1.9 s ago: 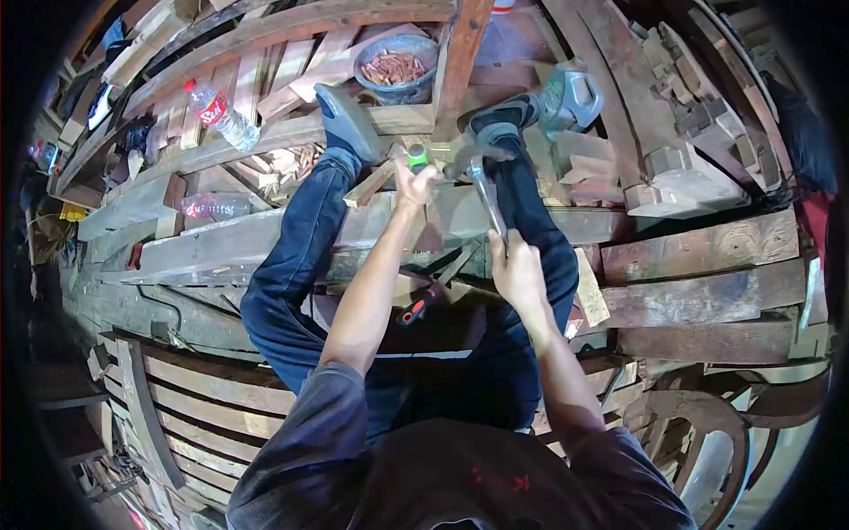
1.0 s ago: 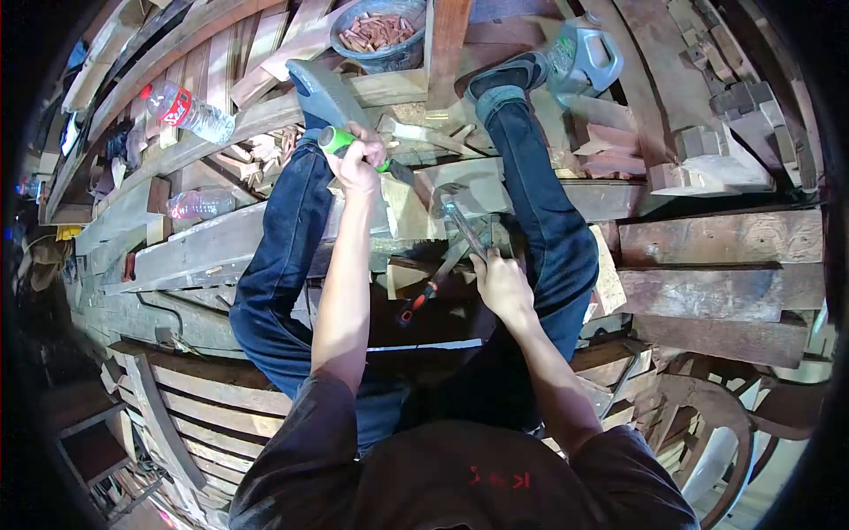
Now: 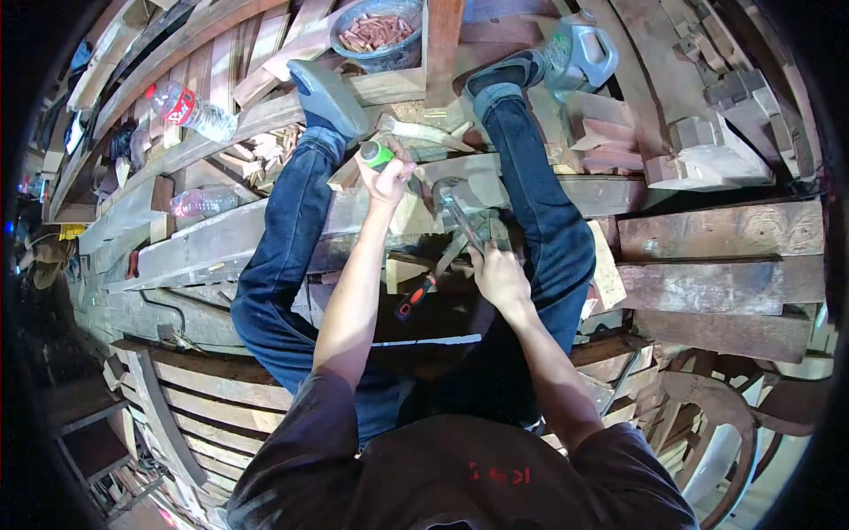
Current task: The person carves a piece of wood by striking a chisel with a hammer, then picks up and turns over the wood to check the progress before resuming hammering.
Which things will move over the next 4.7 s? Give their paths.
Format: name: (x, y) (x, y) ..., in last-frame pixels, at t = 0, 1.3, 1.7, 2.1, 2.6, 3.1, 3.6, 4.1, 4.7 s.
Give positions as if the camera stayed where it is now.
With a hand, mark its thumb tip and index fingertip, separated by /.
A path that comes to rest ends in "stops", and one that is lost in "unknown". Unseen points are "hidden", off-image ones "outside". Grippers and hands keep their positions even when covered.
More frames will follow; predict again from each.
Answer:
green-handled chisel: (389, 167) (405, 175) (403, 174) (394, 155) (396, 155) (399, 155) (394, 155) (396, 158) (387, 168)
left hand: (403, 163)/(397, 161) (422, 173)/(413, 174) (419, 173)/(412, 173) (409, 148)/(404, 150) (413, 150)/(405, 152) (414, 151)/(407, 152) (412, 148)/(406, 150) (411, 151)/(404, 151) (398, 157)/(390, 156)

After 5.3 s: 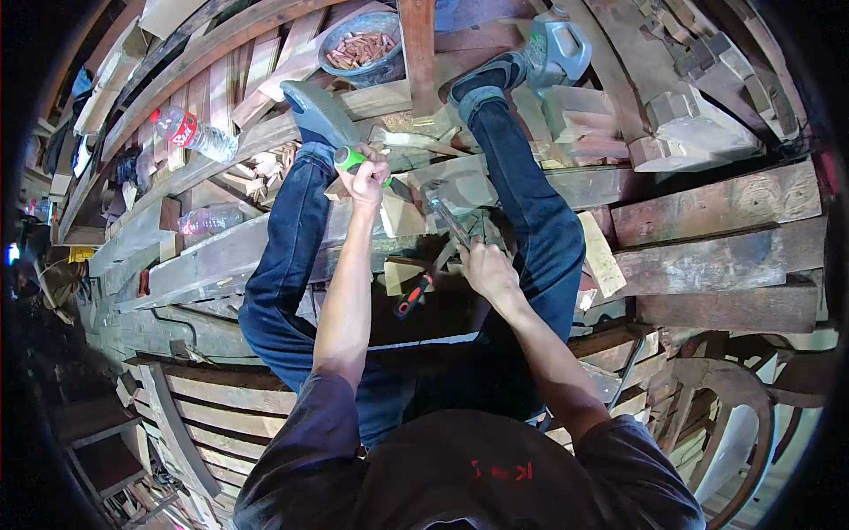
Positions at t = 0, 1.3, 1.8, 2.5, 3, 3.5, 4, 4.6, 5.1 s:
green-handled chisel: (371, 172) (387, 152) (392, 148) (391, 153) (370, 160) (354, 180) (349, 180) (360, 175) (360, 174)
metal claw hammer: (454, 225) (474, 108) (425, 56) (423, 130) (460, 208) (453, 214) stops
left hand: (379, 164)/(371, 164) (402, 150)/(401, 152) (409, 152)/(410, 153) (408, 155)/(412, 155) (385, 158)/(385, 156) (347, 171)/(346, 173) (341, 172)/(338, 177) (358, 165)/(354, 172) (353, 164)/(347, 171)
right hand: (462, 247)/(479, 250) (488, 154)/(510, 162) (450, 116)/(489, 125) (454, 171)/(487, 165) (466, 227)/(483, 234) (461, 237)/(480, 239) stops

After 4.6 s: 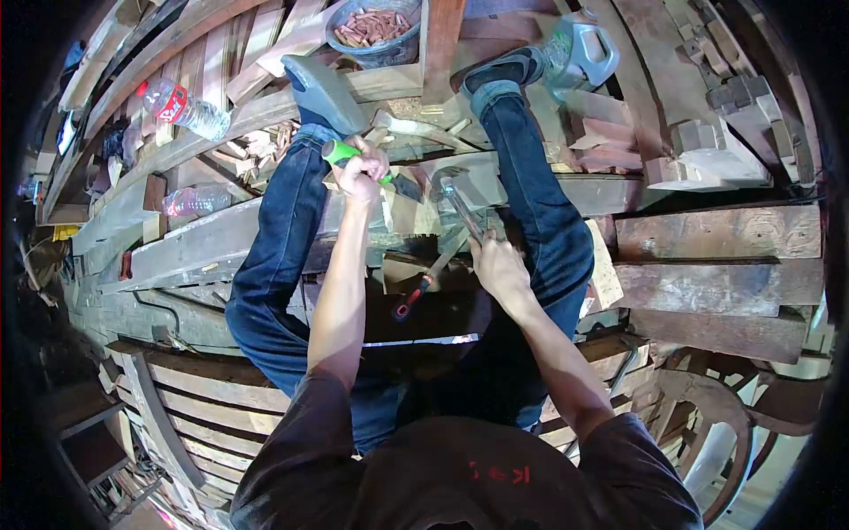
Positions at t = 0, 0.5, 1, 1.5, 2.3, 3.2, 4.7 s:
green-handled chisel: (370, 170) (369, 168) (370, 159) (372, 153) (381, 145) (382, 148) (388, 147)
left hand: (369, 158)/(362, 165) (362, 157)/(355, 163) (363, 148)/(357, 152) (370, 140)/(366, 142) (391, 131)/(386, 134) (391, 138)/(386, 138) (397, 141)/(390, 142)

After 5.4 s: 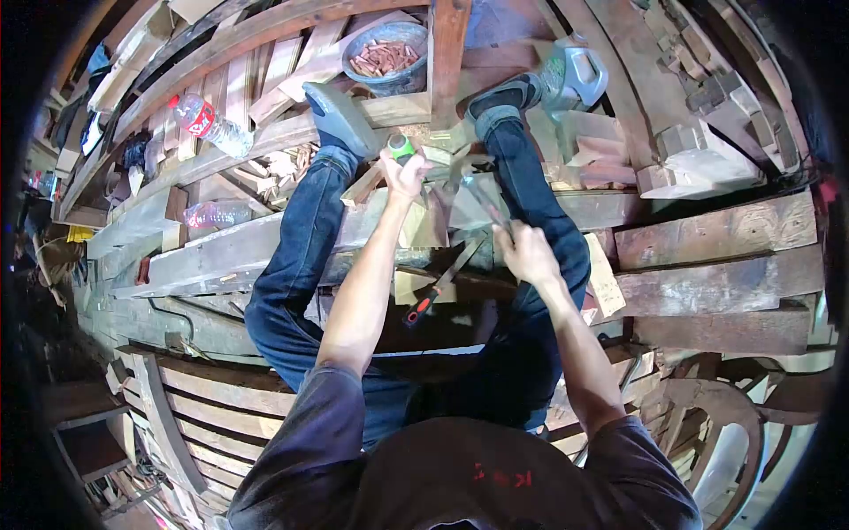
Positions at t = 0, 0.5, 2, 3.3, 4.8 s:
green-handled chisel: (405, 158) (418, 154) (427, 157) (348, 199) (365, 265)
metal claw hammer: (487, 205) (475, 149) (481, 99) (469, 232) (487, 245)
left hand: (421, 157)/(418, 155) (434, 156)/(435, 160) (444, 161)/(442, 166) (324, 183)/(320, 188) (389, 246)/(386, 238)
right hand: (498, 227)/(511, 235) (497, 183)/(519, 186) (500, 154)/(524, 159) (477, 256)/(491, 267) (475, 239)/(481, 257)

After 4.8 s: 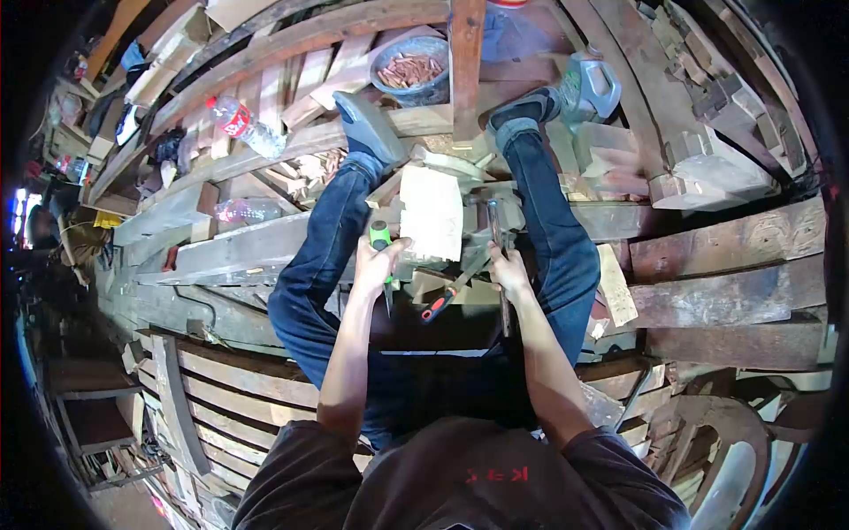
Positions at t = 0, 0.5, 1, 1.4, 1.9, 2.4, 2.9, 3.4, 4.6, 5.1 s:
green-handled chisel: (383, 260) (381, 279) (413, 301) (410, 299) (416, 299) (406, 304) (414, 303) (412, 292) (383, 290) (391, 293)
metal claw hammer: (497, 245) (494, 255) (496, 247) (498, 238) (501, 223) stops
pale wood block: (431, 212) (462, 214) (501, 240) (486, 274) (480, 284) (471, 292) (483, 302) (480, 309) (459, 277) (446, 267)
left hand: (407, 243)/(404, 235) (414, 260)/(403, 233) (453, 289)/(446, 263) (450, 281)/(439, 263) (441, 289)/(446, 261) (445, 292)/(441, 261) (452, 301)/(451, 270) (445, 309)/(467, 265) (414, 271)/(416, 267) (425, 284)/(419, 279)
right hand: (489, 242)/(494, 259) (482, 259)/(492, 264) (536, 274)/(513, 258) (517, 297)/(498, 278) (515, 302)/(495, 288) (504, 308)/(484, 296) (502, 307)/(485, 301) (502, 312)/(485, 306) (475, 276)/(463, 272) (472, 273)/(459, 269)

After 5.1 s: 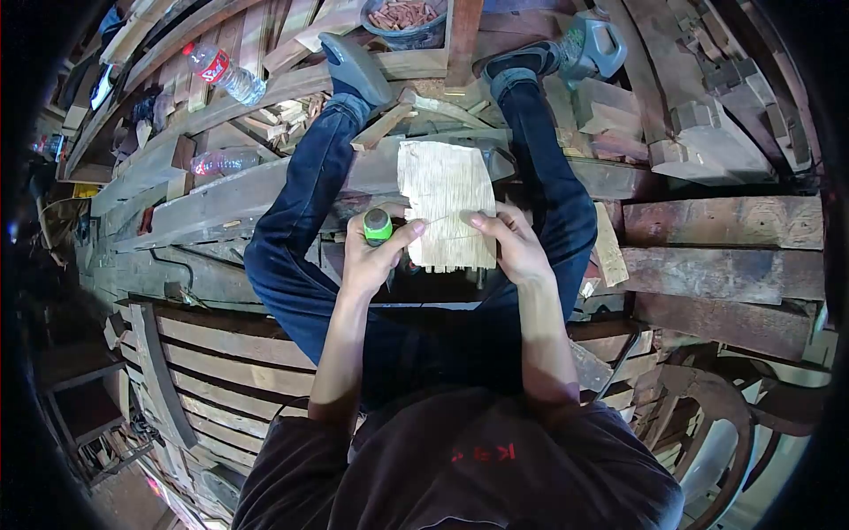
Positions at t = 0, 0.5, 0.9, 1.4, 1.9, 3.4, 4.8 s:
green-handled chisel: (381, 237) (384, 236) (384, 237) (376, 233) (337, 224) (362, 158) (405, 110)
metal claw hammer: (497, 172) (497, 172) (497, 172) (497, 172) (497, 172) (480, 176) (492, 172)
pale wood block: (447, 205) (446, 180) (451, 195) (451, 186) (430, 173) stops
left hand: (419, 226)/(412, 221) (422, 222)/(413, 216) (417, 231)/(414, 219) (412, 223)/(411, 208) (332, 195)/(338, 188) (356, 140)/(352, 157) (411, 84)/(402, 86)
right hand: (472, 216)/(457, 211) (479, 217)/(461, 216) (472, 222)/(456, 227) (471, 216)/(455, 222) (437, 185)/(435, 191) (477, 198)/(479, 201) (474, 199)/(481, 203)

